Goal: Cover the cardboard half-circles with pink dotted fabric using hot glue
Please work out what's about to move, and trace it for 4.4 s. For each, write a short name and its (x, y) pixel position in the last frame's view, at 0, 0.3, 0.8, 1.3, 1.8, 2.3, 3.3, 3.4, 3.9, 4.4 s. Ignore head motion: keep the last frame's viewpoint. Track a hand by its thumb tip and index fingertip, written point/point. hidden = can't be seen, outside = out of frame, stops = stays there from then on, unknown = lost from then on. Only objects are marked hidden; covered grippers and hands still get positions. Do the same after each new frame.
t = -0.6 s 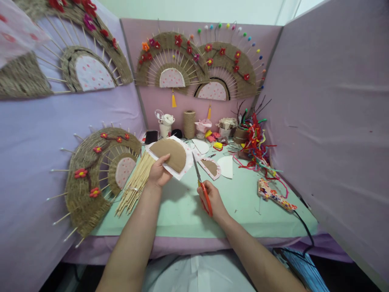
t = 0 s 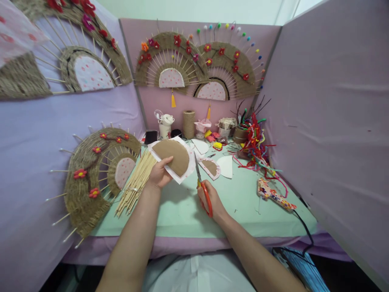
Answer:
right hand: (195, 187)/(201, 191) (198, 185)/(202, 191) (196, 186)/(204, 192) (196, 188)/(202, 193) (198, 190)/(202, 193) (197, 192)/(204, 194) stops

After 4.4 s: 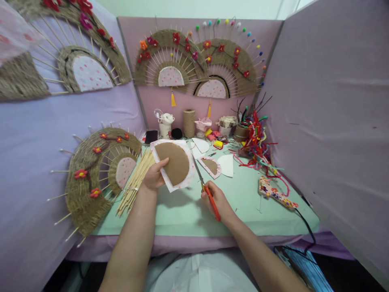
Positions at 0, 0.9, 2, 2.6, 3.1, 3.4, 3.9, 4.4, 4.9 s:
cardboard half-circle with pink dotted fabric backing: (174, 163) (177, 165) (179, 167) (179, 168) (181, 170) (180, 170) (181, 172) stops
red and yellow handled scissors: (204, 187) (205, 187) (206, 187) (206, 187) (207, 187) (206, 187) (207, 187) (208, 189) (215, 188)
left hand: (169, 159)/(176, 154) (172, 163)/(178, 157) (174, 165)/(181, 158) (175, 165)/(181, 159) (177, 168)/(183, 161) (176, 168)/(183, 162) (176, 168)/(183, 165) (178, 172)/(185, 167) (179, 171)/(184, 168)
right hand: (200, 192)/(206, 194) (199, 194)/(208, 195) (200, 192)/(209, 196) (200, 193)/(207, 195) (201, 192)/(208, 195) (200, 193)/(209, 195) (202, 192)/(208, 195) (203, 195)/(211, 196) (211, 197)/(219, 197)

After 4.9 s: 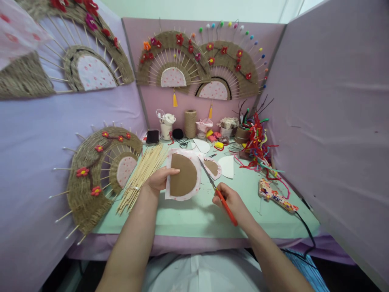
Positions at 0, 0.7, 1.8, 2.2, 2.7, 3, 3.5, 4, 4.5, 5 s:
cardboard half-circle with pink dotted fabric backing: (183, 174) (185, 178) (186, 180) (187, 183) (186, 184) (186, 186) (187, 188) (186, 190) stops
red and yellow handled scissors: (216, 189) (218, 191) (224, 192) (221, 192) (227, 191) (228, 192) (226, 190) (230, 191) (229, 192) (225, 191)
left hand: (179, 171)/(184, 169) (181, 176)/(188, 173) (183, 174)/(189, 173) (185, 178)/(191, 178) (186, 177)/(190, 179) (187, 179)/(191, 180) (189, 181)/(194, 182) (190, 183)/(192, 183) (190, 184)/(194, 184) (192, 186)/(196, 185)
right hand: (211, 198)/(220, 198) (217, 203)/(223, 199) (220, 203)/(229, 201) (219, 206)/(226, 200) (225, 205)/(235, 202) (229, 208)/(236, 201) (226, 206)/(236, 199) (230, 205)/(241, 200) (231, 208)/(240, 200) (229, 207)/(235, 198)

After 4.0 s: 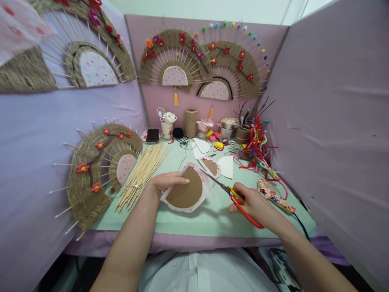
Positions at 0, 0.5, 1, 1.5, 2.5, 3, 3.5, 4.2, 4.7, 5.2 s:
cardboard half-circle with pink dotted fabric backing: (186, 188) (186, 189) (187, 191) (187, 191) (189, 195) (189, 195) (189, 195) (190, 200) (190, 196) (181, 161)
red and yellow handled scissors: (229, 191) (228, 192) (225, 190) (225, 190) (224, 189) (223, 190) (223, 190) (222, 190) (221, 182) (192, 184)
left hand: (189, 181)/(192, 182) (190, 183)/(193, 183) (192, 185)/(196, 184) (192, 185)/(196, 185) (194, 189)/(197, 190) (194, 189)/(197, 190) (195, 190)/(197, 191) (196, 194)/(199, 196) (195, 189)/(198, 190) (177, 157)/(180, 151)
right hand: (229, 204)/(240, 200) (230, 207)/(239, 200) (228, 206)/(234, 198) (224, 202)/(234, 199) (223, 203)/(233, 198) (224, 207)/(232, 198) (222, 203)/(233, 198) (223, 204)/(231, 197) (219, 192)/(229, 192) (192, 173)/(189, 167)

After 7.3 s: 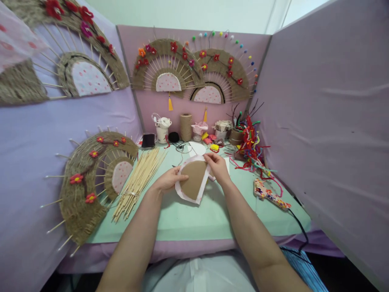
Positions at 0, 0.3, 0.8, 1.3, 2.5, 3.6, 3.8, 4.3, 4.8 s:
cardboard half-circle with pink dotted fabric backing: (193, 179) (189, 169) (184, 165) (183, 165) (200, 176) (202, 177) (202, 177) (201, 175) (199, 174)
floral patterned hot glue gun: (269, 195) (269, 195) (269, 191) (264, 183) (230, 175) (227, 175) (226, 175) (225, 176) (223, 178)
left hand: (190, 178)/(192, 169) (186, 171)/(186, 162) (181, 164)/(181, 157) (181, 163)/(181, 156) (200, 173)/(198, 164) (201, 178)/(200, 170) (201, 177)/(200, 169) (200, 176)/(198, 170) (198, 174)/(196, 168)
right hand: (205, 156)/(204, 156) (242, 169)/(241, 170) (267, 196)/(267, 189) (263, 191)/(263, 181) (219, 181)/(221, 183) unknown

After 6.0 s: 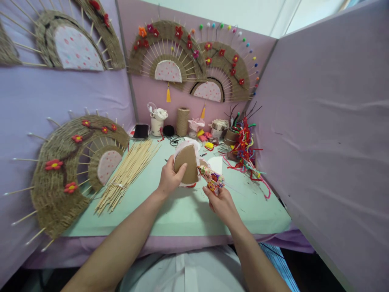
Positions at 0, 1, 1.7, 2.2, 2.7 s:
cardboard half-circle with pink dotted fabric backing: (186, 164) (181, 159) (178, 157) (176, 157) (182, 162)
floral patterned hot glue gun: (212, 178) (210, 182) (210, 183) (244, 185) (242, 187)
left hand: (186, 164)/(183, 158) (181, 160)/(176, 155) (177, 157)/(171, 150) (172, 153)/(169, 147) (175, 163)/(182, 159)
right hand: (204, 186)/(210, 195) (203, 190)/(210, 200) (202, 191)/(208, 201) (245, 190)/(246, 187) (238, 176)/(233, 170)

